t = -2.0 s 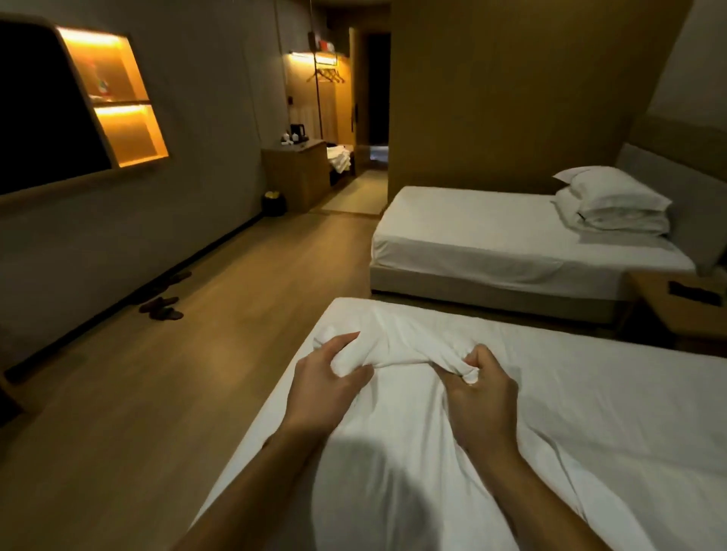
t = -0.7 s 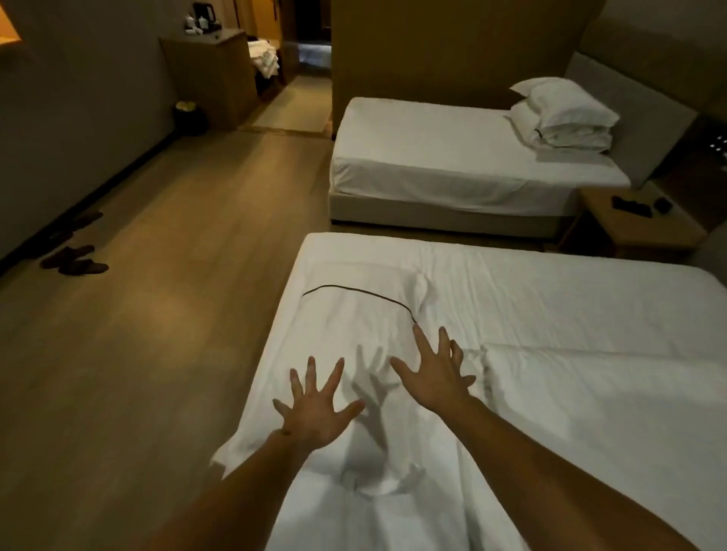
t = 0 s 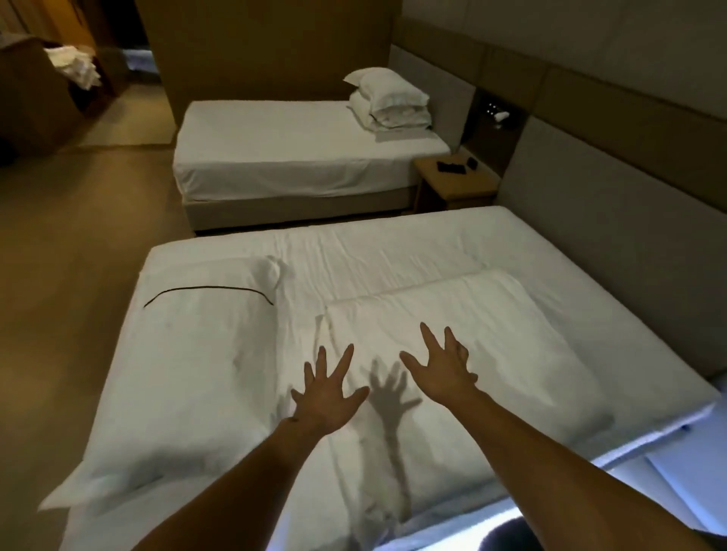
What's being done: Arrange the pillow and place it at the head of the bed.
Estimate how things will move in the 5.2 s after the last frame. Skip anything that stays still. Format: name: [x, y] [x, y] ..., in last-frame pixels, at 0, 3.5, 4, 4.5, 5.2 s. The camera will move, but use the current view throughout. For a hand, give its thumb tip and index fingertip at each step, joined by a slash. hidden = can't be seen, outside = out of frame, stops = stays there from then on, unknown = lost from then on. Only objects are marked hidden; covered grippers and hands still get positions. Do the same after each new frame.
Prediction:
folded white duvet: [460, 381] [450, 369] [449, 377] [459, 364] [581, 328]
left hand: [370, 386]/[351, 344] [382, 378]/[350, 383] [363, 391]/[337, 397] [401, 355]/[369, 345] [543, 279]/[535, 248]
right hand: [403, 351]/[423, 323] [502, 350]/[509, 333] [512, 346]/[514, 329] [520, 329]/[521, 313] [660, 347]/[677, 325]

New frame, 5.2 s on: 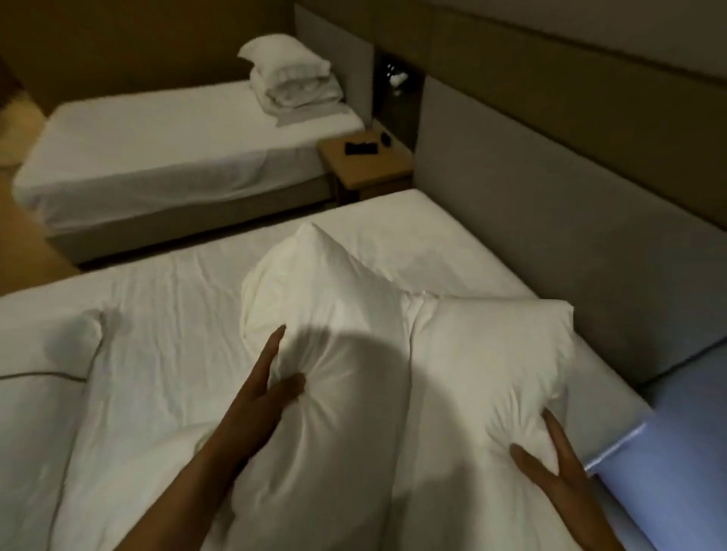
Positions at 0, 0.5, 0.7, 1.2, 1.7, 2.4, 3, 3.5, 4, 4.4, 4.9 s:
folded white duvet: [403, 420] [442, 289] [438, 282] [463, 311] [377, 263] stops
left hand: [305, 374]/[289, 323] [484, 156]/[493, 122] [479, 182]/[476, 155] [468, 311]/[454, 292] [486, 305]/[468, 276] [472, 461]/[452, 381] outside unknown
right hand: [508, 451]/[535, 407] [437, 352]/[474, 347] [532, 326]/[563, 333] [508, 343]/[533, 347] [512, 304]/[533, 294] [504, 449]/[542, 387] outside outside outside outside outside

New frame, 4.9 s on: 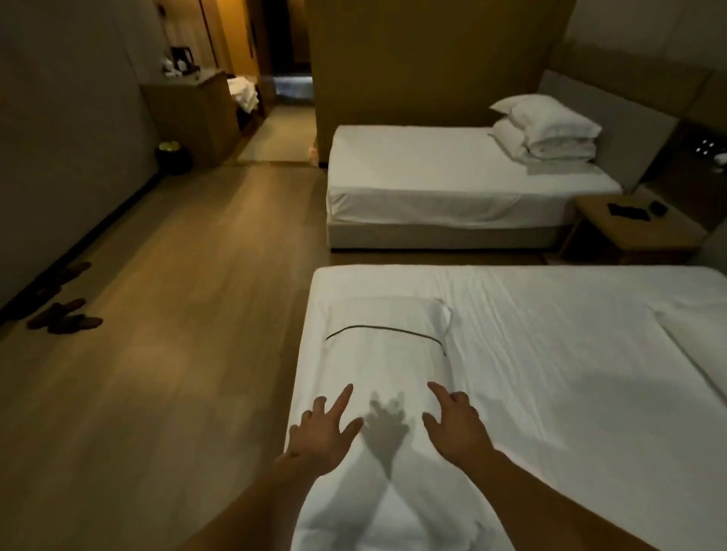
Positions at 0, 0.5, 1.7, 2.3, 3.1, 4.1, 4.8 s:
white pillow with dark piping: [384, 409] [384, 409] [378, 407] [394, 443] outside hidden outside
left hand: [363, 410]/[347, 379] [367, 436]/[344, 405] [358, 420]/[340, 391] [371, 433]/[362, 409] outside unknown
right hand: [425, 412]/[432, 381] [397, 433]/[423, 402] [389, 420]/[412, 402] [421, 447]/[426, 439] outside unknown

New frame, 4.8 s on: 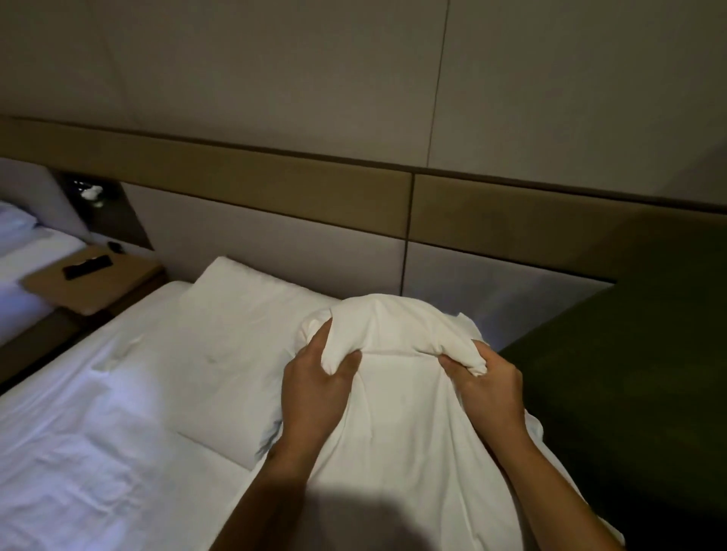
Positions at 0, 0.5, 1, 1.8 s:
white pillow with dark piping: [398, 392] [371, 311] [310, 264] [264, 259]
left hand: [352, 347]/[333, 317] [324, 300]/[296, 286] [269, 258]/[241, 250] [274, 264]/[241, 271]
right hand: [444, 355]/[449, 351] [382, 275]/[383, 269] [315, 233]/[316, 234] [284, 258]/[287, 250]

